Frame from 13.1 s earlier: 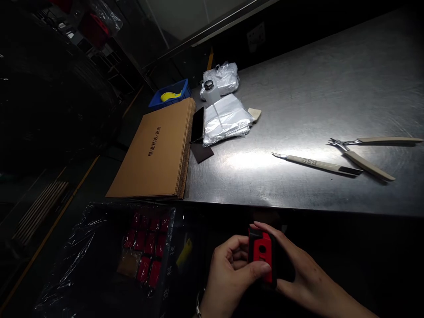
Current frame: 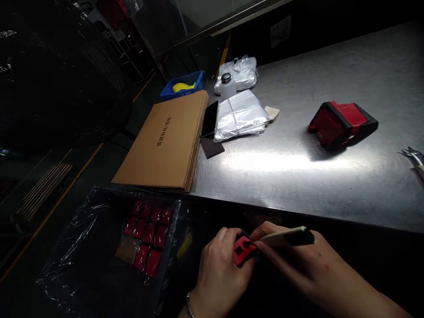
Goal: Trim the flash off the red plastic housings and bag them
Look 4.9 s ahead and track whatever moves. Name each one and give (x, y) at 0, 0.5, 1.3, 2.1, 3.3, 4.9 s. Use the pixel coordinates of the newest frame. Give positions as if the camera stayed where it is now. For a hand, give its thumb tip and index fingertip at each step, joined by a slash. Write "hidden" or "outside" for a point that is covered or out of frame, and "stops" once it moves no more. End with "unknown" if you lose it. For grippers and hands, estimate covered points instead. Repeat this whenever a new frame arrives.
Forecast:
red and black plastic housing: (244, 249) (242, 254) (245, 250) (273, 218) (278, 166) (281, 166)
craft knife with cream handle: (282, 238) (300, 262) (383, 225) (333, 162) stops
clear plastic bag: (240, 115) (240, 115) (240, 115) (240, 115) (242, 106) (242, 110)
left hand: (249, 254)/(247, 240) (257, 264)/(250, 242) (260, 262)/(248, 237) (274, 214)/(255, 187) (249, 111)/(246, 113) (254, 104)/(252, 108)
right hand: (261, 243)/(251, 250) (266, 263)/(252, 268) (349, 212)/(322, 204) (307, 236)/(289, 203) (253, 104)/(254, 96) (294, 184)/(292, 151)

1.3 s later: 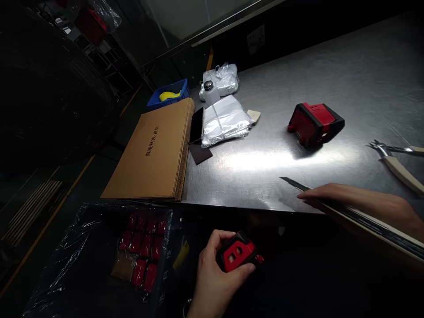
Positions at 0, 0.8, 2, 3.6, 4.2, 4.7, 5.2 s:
red and black plastic housing: (238, 254) (261, 219) (264, 166) (266, 167) (260, 113) (243, 126) (242, 125)
craft knife with cream handle: (354, 218) (311, 160) stops
clear plastic bag: (225, 121) (225, 121) (225, 112) (226, 115) (226, 118) (227, 112) (237, 121)
left hand: (251, 266)/(239, 241) (255, 218)/(239, 191) (233, 116)/(230, 118) (237, 109)/(235, 112) (221, 106)/(223, 109) (236, 98)/(234, 105) (242, 124)/(250, 119)
right hand: (324, 209)/(301, 203) (290, 235)/(274, 203) (235, 110)/(235, 102) (279, 184)/(274, 152) (257, 113)/(263, 103) (247, 134)/(245, 120) (246, 130)/(252, 107)

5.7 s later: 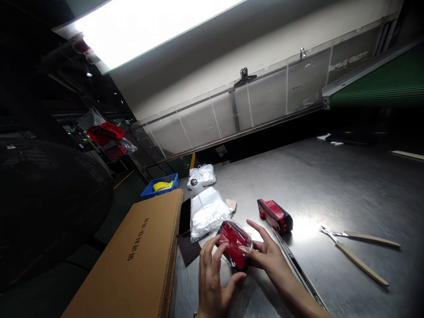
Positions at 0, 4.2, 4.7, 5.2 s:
red and black plastic housing: (235, 245) outside stops
red and black plastic housing: (275, 216) (275, 216) (276, 210) outside
clear plastic bag: (233, 243) outside stops

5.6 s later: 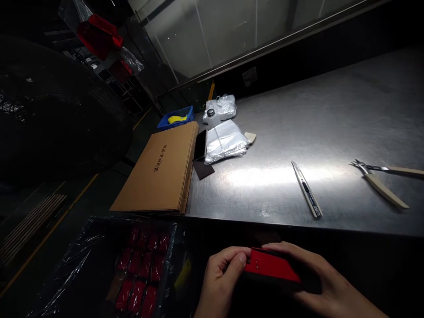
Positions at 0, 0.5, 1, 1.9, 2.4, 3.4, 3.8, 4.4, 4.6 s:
red and black plastic housing: (270, 269) (263, 264) (254, 301) outside outside outside stops
craft knife with cream handle: (307, 189) (307, 189) (307, 189) (323, 304) (327, 308) (326, 308) (326, 306) stops
left hand: (247, 253)/(257, 252) (240, 250)/(242, 236) (263, 304)/(245, 252) outside/(251, 260) (274, 317)/(250, 261) (273, 317)/(250, 261) outside/(252, 262) (274, 317)/(251, 262) (274, 316)/(252, 262)
right hand: (282, 287)/(266, 250) (270, 277)/(260, 244) (295, 174)/(300, 163) (312, 303)/(280, 289) (310, 309)/(280, 288) (309, 304)/(279, 288) stops

